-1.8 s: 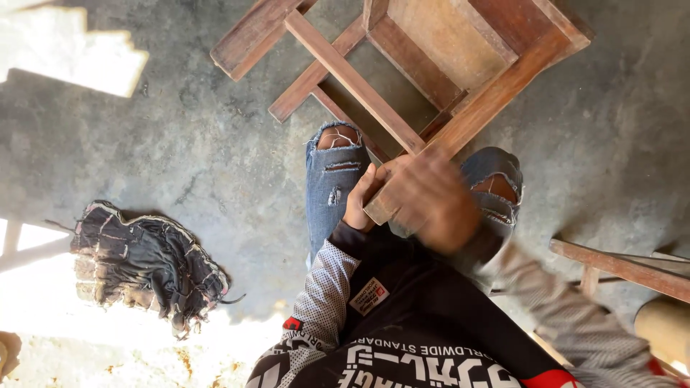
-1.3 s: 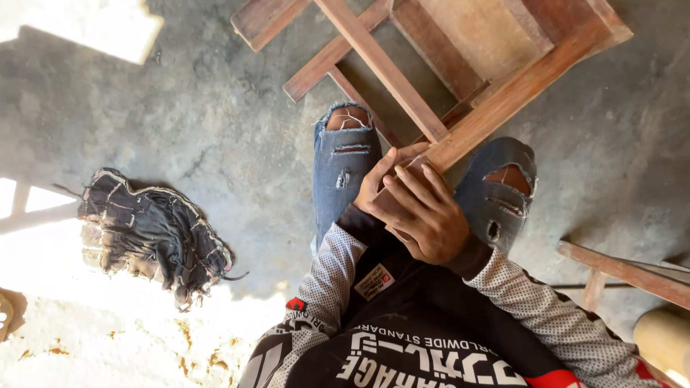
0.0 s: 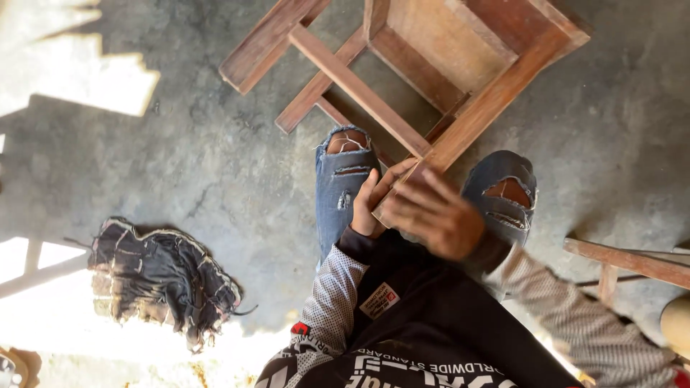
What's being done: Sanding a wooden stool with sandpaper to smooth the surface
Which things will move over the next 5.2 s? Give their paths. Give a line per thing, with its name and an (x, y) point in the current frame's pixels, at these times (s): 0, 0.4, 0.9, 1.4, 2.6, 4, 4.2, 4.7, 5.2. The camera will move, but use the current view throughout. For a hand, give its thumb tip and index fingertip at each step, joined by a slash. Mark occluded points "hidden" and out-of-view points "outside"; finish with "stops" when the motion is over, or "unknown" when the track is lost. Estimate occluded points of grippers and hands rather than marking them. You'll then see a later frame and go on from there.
wooden chair: (431, 43) (448, 40) (446, 60) (446, 61) (441, 78) (460, 49) (461, 45) (455, 36) (476, 12)
reddish sandpaper pad: (412, 196) (415, 204) (449, 183) (434, 198) (442, 190) (441, 219) (475, 178) (540, 105) (572, 23)
left hand: (373, 169)/(415, 159) (389, 172)/(422, 165) (387, 173)/(419, 171) (391, 177)/(410, 168) (378, 174)/(414, 171) (384, 183)/(424, 189) (383, 183)/(421, 187) (378, 189)/(408, 188) (368, 192)/(386, 200)
right hand: (407, 209)/(391, 197) (394, 243)/(384, 215) (415, 215)/(408, 198) (407, 228)/(402, 213) (401, 225)/(394, 207) (412, 247)/(403, 230) (428, 209)/(421, 195) (493, 124)/(490, 100) (593, 12)/outside

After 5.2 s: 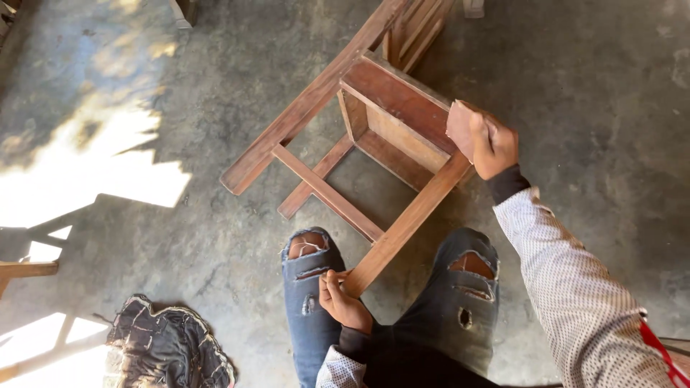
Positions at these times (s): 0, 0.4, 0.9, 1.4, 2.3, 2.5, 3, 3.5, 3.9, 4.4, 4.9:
wooden chair: (388, 129) (384, 130) (375, 152) (344, 133) (355, 117) (361, 115) (372, 125) (369, 124) (367, 128) (364, 126) (362, 134)
reddish sandpaper pad: (466, 129) (450, 141) (464, 156) (339, 257) (396, 181) (400, 183) (408, 190) (364, 238) (401, 209) (390, 231) (443, 192)
left hand: (327, 275)/(345, 282) (305, 262)/(312, 280) (316, 259)/(316, 282) (306, 258)/(303, 278) (301, 236)/(310, 255) (321, 244)/(315, 250) (316, 240)/(310, 243) (309, 239)/(308, 241) (312, 239)/(312, 242) (313, 239)/(314, 243) (323, 232)/(315, 257)
right hand: (476, 121)/(467, 111) (459, 133)/(460, 127) (454, 144)/(461, 131) (328, 279)/(309, 262) (382, 200)/(374, 179) (384, 200)/(382, 175) (386, 201)/(382, 180) (343, 276)/(332, 245) (373, 247)/(370, 207) (373, 254)/(363, 230) (401, 202)/(395, 195)

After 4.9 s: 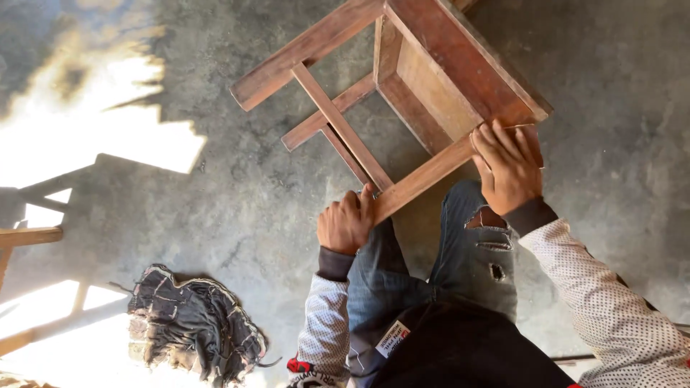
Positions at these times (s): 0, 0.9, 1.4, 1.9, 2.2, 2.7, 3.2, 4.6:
wooden chair: (420, 81) (435, 95) (420, 91) (416, 92) (422, 93) (422, 91) (419, 107) (393, 106)
reddish sandpaper pad: (513, 148) (500, 168) (439, 194) (433, 202) (416, 217) (465, 170) (486, 175) (368, 207)
left hand: (368, 188)/(355, 215) (354, 181)/(351, 199) (359, 142)/(327, 133) (326, 125)/(296, 104) (327, 122)/(299, 100) (331, 117)/(316, 106) (310, 169)/(325, 174) (313, 207)/(337, 221)
right hand: (459, 158)/(457, 149) (449, 172)/(456, 149) (410, 202)/(409, 180) (406, 215)/(402, 196) (398, 231)/(387, 213) (427, 196)/(423, 171) (439, 189)/(440, 165) (339, 236)/(325, 223)

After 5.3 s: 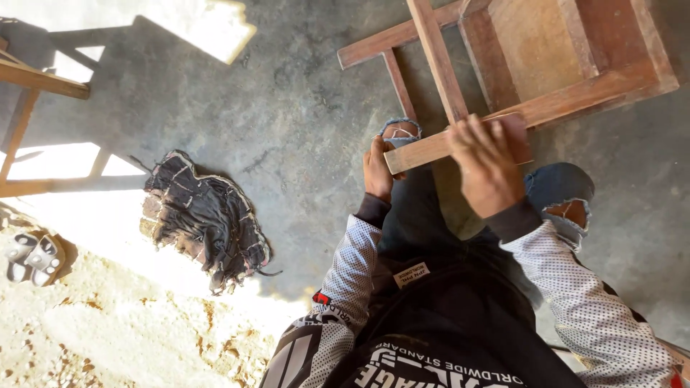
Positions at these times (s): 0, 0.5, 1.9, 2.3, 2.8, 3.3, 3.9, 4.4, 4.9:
wooden chair: (517, 45) (534, 43) (578, 17) (588, 1) (574, 1) outside (551, 3) (548, 9) (550, 26)
reddish sandpaper pad: (499, 141) (568, 138) (646, 105) (648, 101) (653, 105) (634, 94) (636, 98) (583, 133) (519, 175)
left hand: (378, 135)/(397, 156) (378, 137)/(395, 158) (442, 135)/(422, 113) (468, 137)/(440, 132) (467, 136)/(437, 137) (462, 120)/(430, 102) (443, 14)/outside (432, 12)/outside (413, 22)/outside
right hand: (442, 152)/(436, 136) (507, 135)/(513, 115) (578, 106)/(597, 75) (576, 105)/(598, 71) (582, 112)/(608, 76) (584, 129)/(602, 69) (643, 117)/(653, 92) (566, 160)/(579, 133) (533, 199)/(529, 146)

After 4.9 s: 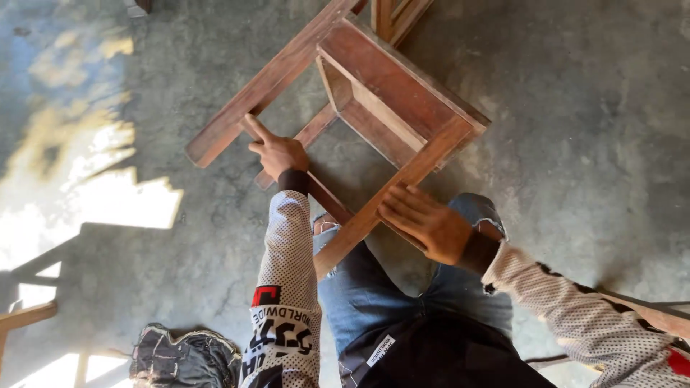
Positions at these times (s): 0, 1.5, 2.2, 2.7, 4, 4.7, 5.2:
reddish sandpaper pad: (405, 219) (448, 158) (444, 176) (454, 161) (452, 153) (445, 146) (395, 208)
left hand: (277, 144)/(243, 115) (278, 144)/(246, 114) (284, 136)/(248, 111) stops
right hand: (431, 230)/(393, 197) (445, 178)/(415, 153) (450, 202)/(420, 172) (454, 186)/(430, 147) (449, 171)/(418, 146) (428, 168)/(420, 140) (404, 204)/(383, 186)

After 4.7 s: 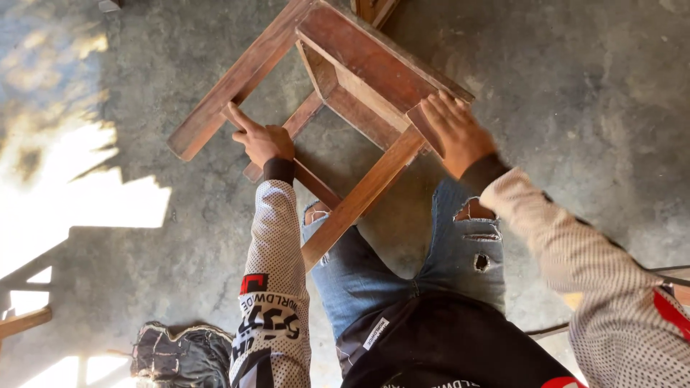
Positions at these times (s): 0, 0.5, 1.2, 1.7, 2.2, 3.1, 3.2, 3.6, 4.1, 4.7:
reddish sandpaper pad: (433, 124) (386, 191) (430, 137) (369, 218) (332, 260) (430, 149) (440, 129) (432, 144) (441, 113) (424, 122)
right hand: (418, 148)/(408, 120) (395, 186)/(373, 169) (427, 165)/(407, 133) (375, 227)/(361, 206) (403, 200)/(379, 172) (441, 178)/(404, 143) (445, 165)/(417, 125) (443, 172)/(417, 129) (453, 144)/(424, 104) (449, 159)/(411, 104)

